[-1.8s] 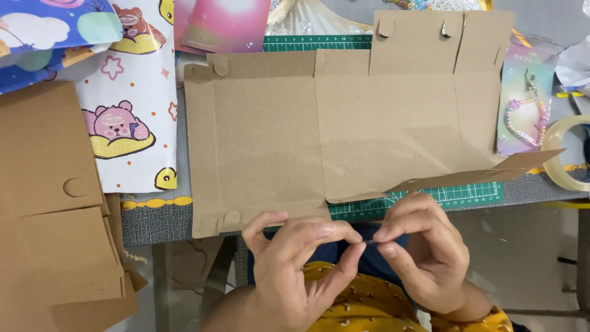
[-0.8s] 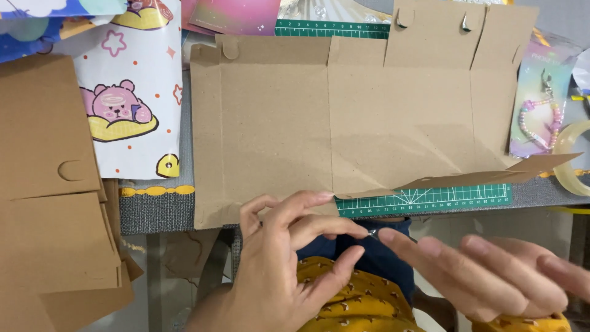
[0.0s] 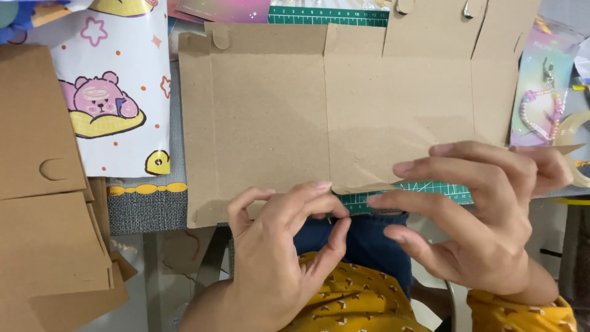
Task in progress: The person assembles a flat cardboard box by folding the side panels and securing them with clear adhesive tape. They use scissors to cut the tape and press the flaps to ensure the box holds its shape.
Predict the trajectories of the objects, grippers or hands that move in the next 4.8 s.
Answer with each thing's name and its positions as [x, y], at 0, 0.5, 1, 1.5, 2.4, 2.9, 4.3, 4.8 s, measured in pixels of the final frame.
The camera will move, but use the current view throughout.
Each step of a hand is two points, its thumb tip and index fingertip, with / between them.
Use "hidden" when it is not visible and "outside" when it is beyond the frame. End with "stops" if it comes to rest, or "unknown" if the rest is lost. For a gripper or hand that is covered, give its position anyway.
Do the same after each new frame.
flat brown cardboard box blank: [360, 114] [360, 114] [352, 103] [351, 104] [358, 103] [357, 103] [356, 110] [358, 110]
small piece of clear tape: [360, 207] [380, 194] [358, 199] [351, 189] [345, 186] [348, 188] hidden hidden
left hand: [344, 216]/[323, 185] [336, 203]/[312, 186] [334, 182]/[326, 156] [335, 181]/[323, 156] [325, 177]/[321, 156] [340, 182]/[324, 156] [334, 186]/[323, 176] [336, 188]/[324, 176]
right hand: [386, 233]/[381, 192] [388, 195]/[407, 186] [366, 201]/[379, 191] [355, 196]/[374, 188] [358, 188]/[377, 182] [354, 188]/[375, 182] [372, 193]/[392, 165] [347, 199]/[371, 189]

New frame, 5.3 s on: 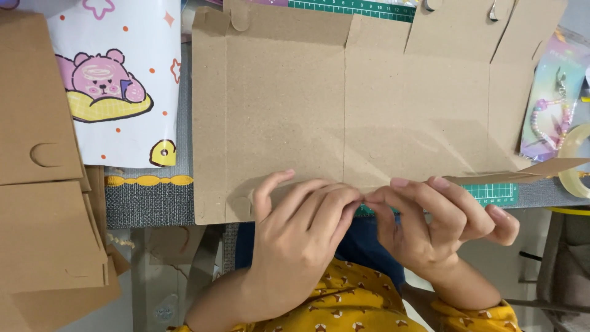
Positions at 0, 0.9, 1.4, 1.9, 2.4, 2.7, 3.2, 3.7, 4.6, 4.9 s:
flat brown cardboard box blank: [371, 111] [388, 121] [287, 103] [281, 130] [325, 127] [313, 130] [300, 128] [286, 97] [304, 94] [297, 95]
left hand: [351, 192]/[353, 202] [297, 203]/[308, 186] [230, 306]/[222, 249] [383, 215]/[388, 196] [418, 235]/[425, 207] [356, 238]/[364, 235] [281, 231]/[273, 223] [344, 189]/[331, 173] [470, 170]/[483, 139] [465, 182]/[466, 174]
right hand: [368, 207]/[385, 189] [357, 212]/[385, 202] [473, 182]/[541, 164] [453, 196]/[478, 173] [495, 169]/[526, 160] [495, 171]/[510, 156] [472, 193]/[477, 173] [494, 183]/[496, 138] [448, 238]/[481, 175] [453, 184]/[471, 185]

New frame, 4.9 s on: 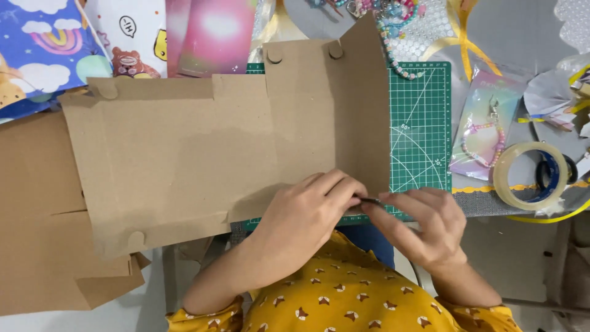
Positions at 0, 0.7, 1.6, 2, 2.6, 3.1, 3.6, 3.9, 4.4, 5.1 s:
flat brown cardboard box blank: [244, 148] [245, 148] [244, 155] [248, 154] [244, 163] [240, 167] [265, 163] [288, 166] [357, 140] [370, 95]
left hand: [359, 205]/[359, 199] [353, 200]/[344, 199] [354, 202]/[368, 193] [357, 199]/[377, 190] [329, 206]/[359, 208] [300, 246]/[294, 193] [290, 246]/[311, 249] [319, 268]/[319, 243] [348, 257]/[344, 261] [348, 233]/[362, 220]
right hand: [364, 203]/[371, 205] [358, 215]/[361, 219] [367, 217]/[373, 211] [370, 212]/[374, 211] [376, 202]/[385, 207] [374, 195]/[383, 186] [404, 249]/[400, 225] [441, 119]/[438, 92] [501, 164]/[476, 143] [378, 236]/[387, 227]

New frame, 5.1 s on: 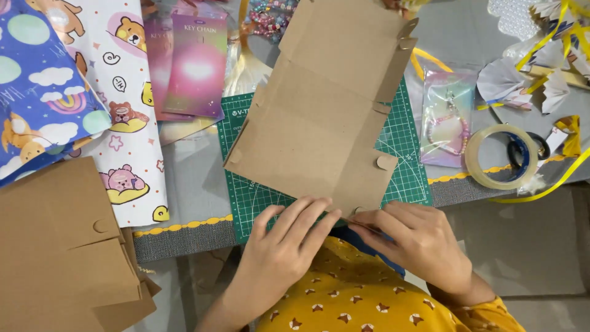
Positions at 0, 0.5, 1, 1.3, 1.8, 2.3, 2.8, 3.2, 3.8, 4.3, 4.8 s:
flat brown cardboard box blank: [323, 106] [318, 119] [312, 122] [323, 130] [318, 137] [324, 132] [325, 130] [326, 125] [326, 124] [326, 127] [317, 129]
left hand: [324, 229]/[332, 215] [251, 223]/[252, 236] [258, 241]/[250, 245] [259, 243]/[249, 243] [212, 222]/[206, 224] [280, 215]/[272, 221] [277, 215]/[273, 218] [255, 219]/[273, 209] [259, 213]/[267, 216] [266, 217]/[267, 218] [283, 241]/[269, 232]
right hand: [353, 229]/[360, 220] [336, 223]/[318, 199] [304, 184]/[304, 178] [299, 178]/[298, 171] [322, 224]/[324, 220] [297, 237]/[292, 234] [288, 236]/[289, 235] [285, 225]/[287, 224] [281, 222]/[288, 225] [290, 227]/[288, 221] [295, 232]/[300, 236]

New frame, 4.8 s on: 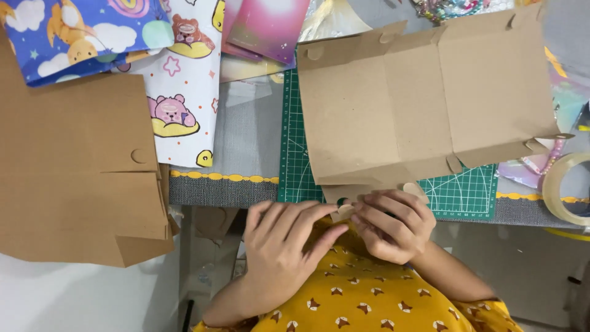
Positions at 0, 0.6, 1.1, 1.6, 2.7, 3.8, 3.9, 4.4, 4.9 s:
flat brown cardboard box blank: [419, 106] [409, 104] [411, 106] [411, 105] [412, 107] [414, 113] [413, 114] [412, 121] [409, 123]
left hand: [346, 223]/[331, 209] [339, 214]/[332, 205] [337, 203]/[324, 183] [331, 200]/[330, 192] [335, 198]/[333, 195] [348, 226]/[346, 232] [349, 232]/[334, 228] [332, 195]/[338, 191] [339, 191]/[340, 186]
right hand: [352, 214]/[358, 220] [354, 223]/[356, 232] [351, 222]/[354, 228] [344, 214]/[348, 220] [348, 209]/[348, 217] [355, 217]/[358, 235] [352, 232]/[356, 236] [356, 215]/[358, 219] [357, 216]/[359, 219]

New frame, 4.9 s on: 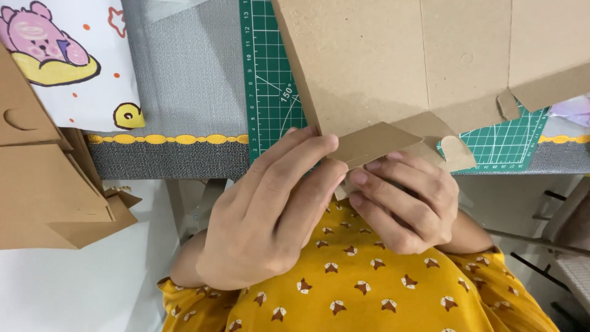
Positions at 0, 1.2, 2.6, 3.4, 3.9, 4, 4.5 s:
flat brown cardboard box blank: [466, 41] [468, 41] [424, 10] outside [492, 19] [465, 17] [460, 20]
black-handled scissors: hidden hidden outside outside [562, 156] [531, 166] [373, 220]
left hand: [335, 168]/[337, 160] [323, 162]/[329, 156] [284, 191]/[279, 177] [332, 191]/[316, 175] [364, 207]/[356, 192] [350, 208]/[345, 196] [336, 202]/[333, 193]
right hand: [360, 194]/[364, 198] [352, 181]/[355, 196] [418, 247]/[392, 234] outside unknown

